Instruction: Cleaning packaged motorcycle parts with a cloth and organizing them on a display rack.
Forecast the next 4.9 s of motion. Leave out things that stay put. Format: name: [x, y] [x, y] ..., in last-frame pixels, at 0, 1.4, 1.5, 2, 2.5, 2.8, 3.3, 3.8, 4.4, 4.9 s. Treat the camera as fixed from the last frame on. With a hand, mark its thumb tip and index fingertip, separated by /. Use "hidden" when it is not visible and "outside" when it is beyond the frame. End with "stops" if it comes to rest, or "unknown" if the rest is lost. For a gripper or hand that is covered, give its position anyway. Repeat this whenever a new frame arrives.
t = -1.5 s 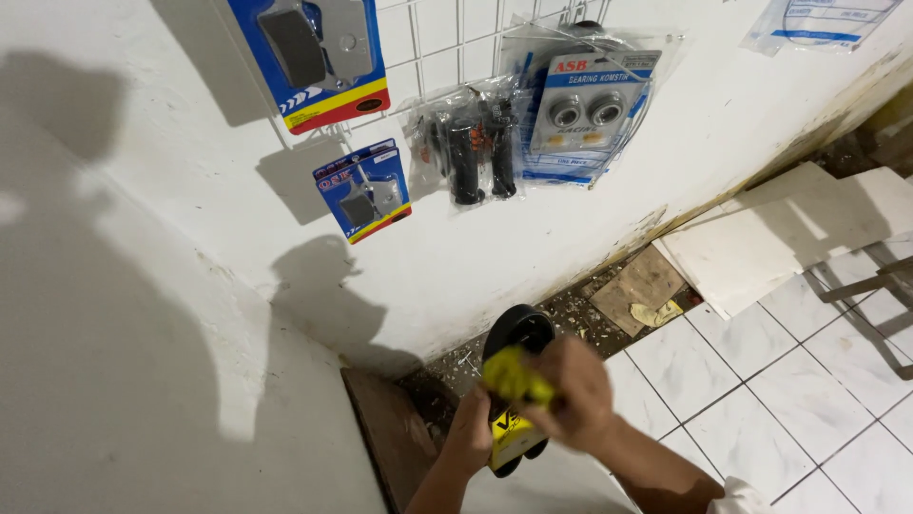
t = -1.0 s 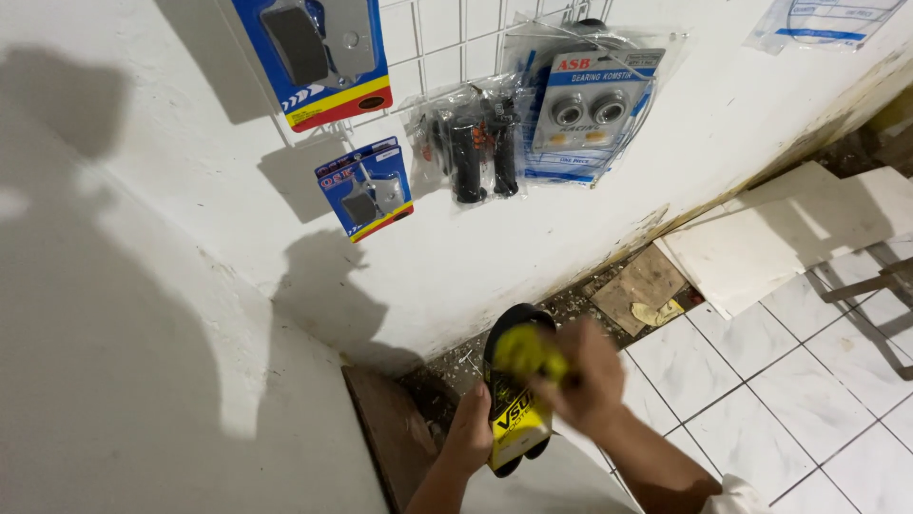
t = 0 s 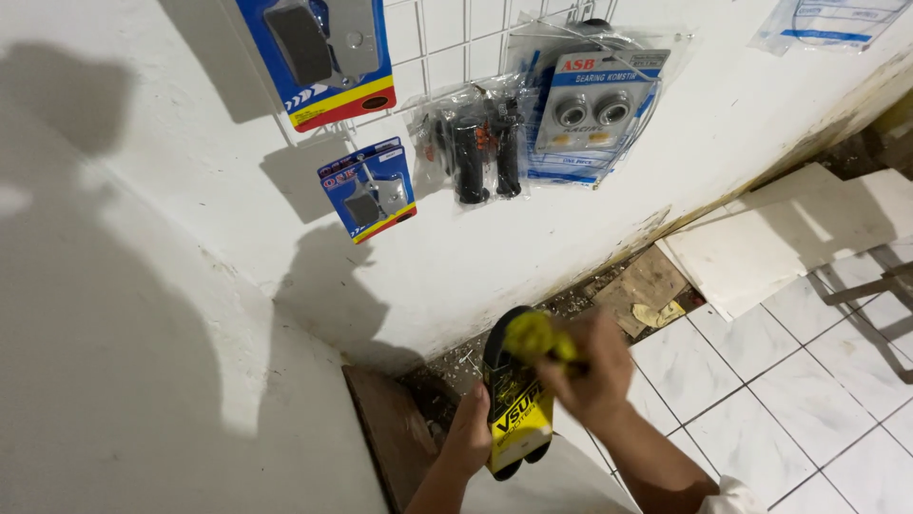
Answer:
black scooter belt in yellow sleeve: [518, 393] [512, 394] [510, 388] [516, 389] [506, 389] [502, 382] [502, 374] [502, 383] [498, 383] [491, 383]
yellow cleaning cloth: [536, 340] [509, 367] [536, 331] [555, 328] [545, 327] [554, 329] [488, 405] [514, 351] [527, 342] [523, 355]
left hand: [481, 387]/[514, 379] [475, 381]/[506, 376] [468, 383]/[503, 378] [473, 380]/[511, 374] [461, 381]/[496, 371] [455, 376]/[491, 366] [466, 374]/[498, 365] [458, 373]/[500, 364] [449, 369]/[492, 357] [437, 362]/[483, 352]
right hand: [532, 355]/[555, 335] [508, 381]/[528, 350] [529, 343]/[554, 326] [546, 338]/[570, 319] [536, 336]/[560, 315] [544, 333]/[568, 316] [499, 420]/[507, 387] [508, 369]/[528, 354] [524, 359]/[541, 335] [518, 378]/[533, 351]

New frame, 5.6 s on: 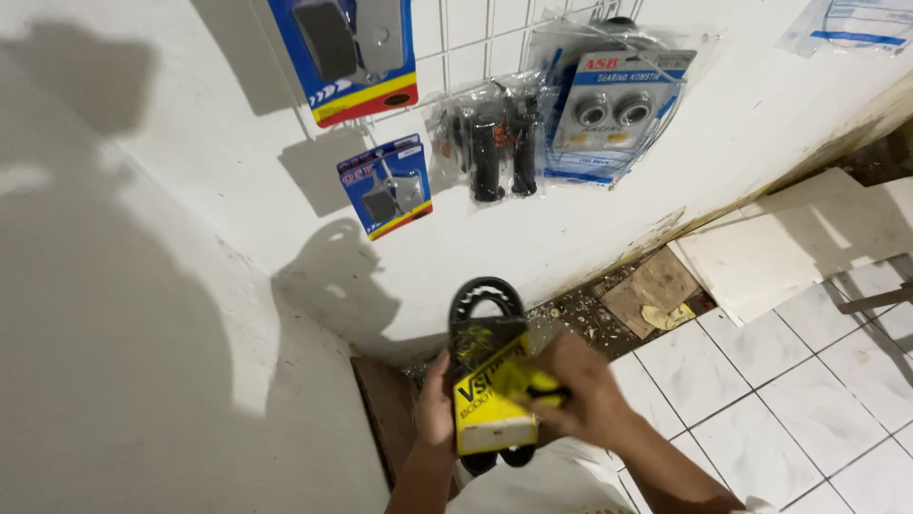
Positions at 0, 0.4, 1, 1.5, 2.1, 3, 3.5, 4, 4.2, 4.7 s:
black scooter belt in yellow sleeve: [491, 374] [489, 379] [486, 364] [469, 345] [489, 338] [507, 358] [507, 360] [509, 361] [496, 350] [511, 363]
yellow cleaning cloth: [522, 380] [526, 326] [510, 355] [483, 411] [482, 399] [489, 361] [492, 344] [498, 307] [468, 398] [496, 329]
left hand: [442, 356]/[473, 345] [441, 362]/[477, 355] [439, 354]/[485, 342] [433, 361]/[471, 344] [453, 365]/[483, 351] [464, 367]/[494, 355] [461, 365]/[499, 355] [466, 369]/[498, 359] [452, 363]/[494, 355] [467, 372]/[498, 362]
right hand: [521, 406]/[526, 368] [515, 345]/[533, 311] [506, 384]/[519, 340] [492, 406]/[487, 388] [489, 393]/[492, 382] [499, 372]/[515, 345] [490, 373]/[506, 336] [488, 335]/[506, 302] [477, 403]/[485, 388] [493, 352]/[510, 318]

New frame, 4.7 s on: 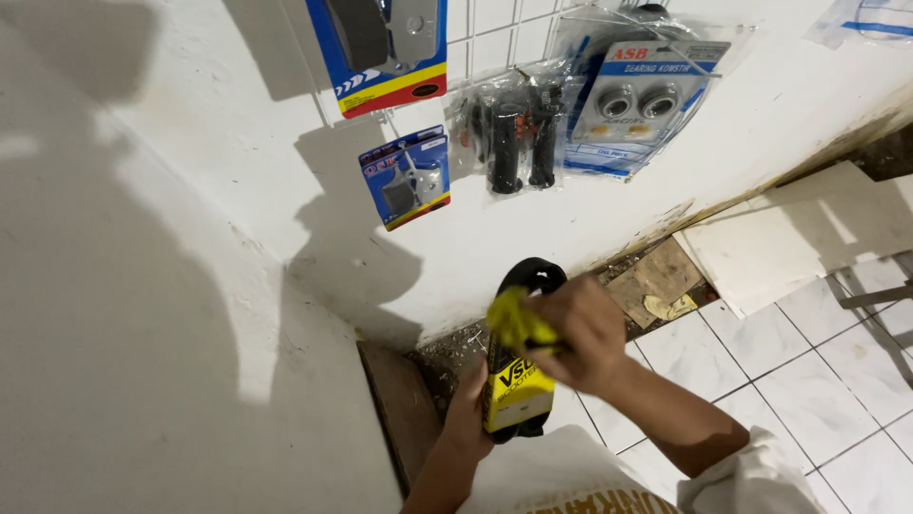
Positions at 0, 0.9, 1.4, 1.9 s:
black scooter belt in yellow sleeve: [524, 353] [488, 340] [477, 337] [488, 341]
yellow cleaning cloth: [518, 320] [487, 405] [499, 404] [517, 344]
left hand: [479, 361]/[510, 351] [444, 350]/[491, 334] [434, 345]/[491, 326] [440, 351]/[483, 336]
right hand: [515, 344]/[532, 309] [499, 421]/[505, 401] [515, 397]/[518, 391] [515, 367]/[529, 329]

